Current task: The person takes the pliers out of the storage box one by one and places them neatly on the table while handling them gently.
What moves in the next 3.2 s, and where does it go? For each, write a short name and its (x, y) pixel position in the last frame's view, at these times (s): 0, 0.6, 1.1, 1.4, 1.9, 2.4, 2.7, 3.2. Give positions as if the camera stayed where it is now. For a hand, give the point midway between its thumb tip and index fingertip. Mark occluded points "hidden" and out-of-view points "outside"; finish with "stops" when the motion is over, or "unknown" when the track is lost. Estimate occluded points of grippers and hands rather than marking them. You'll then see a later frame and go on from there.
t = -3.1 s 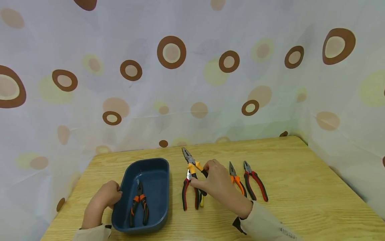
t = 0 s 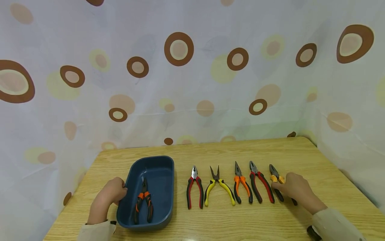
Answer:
right hand: (280, 184) (279, 182) (278, 182) (278, 182) (277, 182) (277, 180) (268, 176) (233, 166)

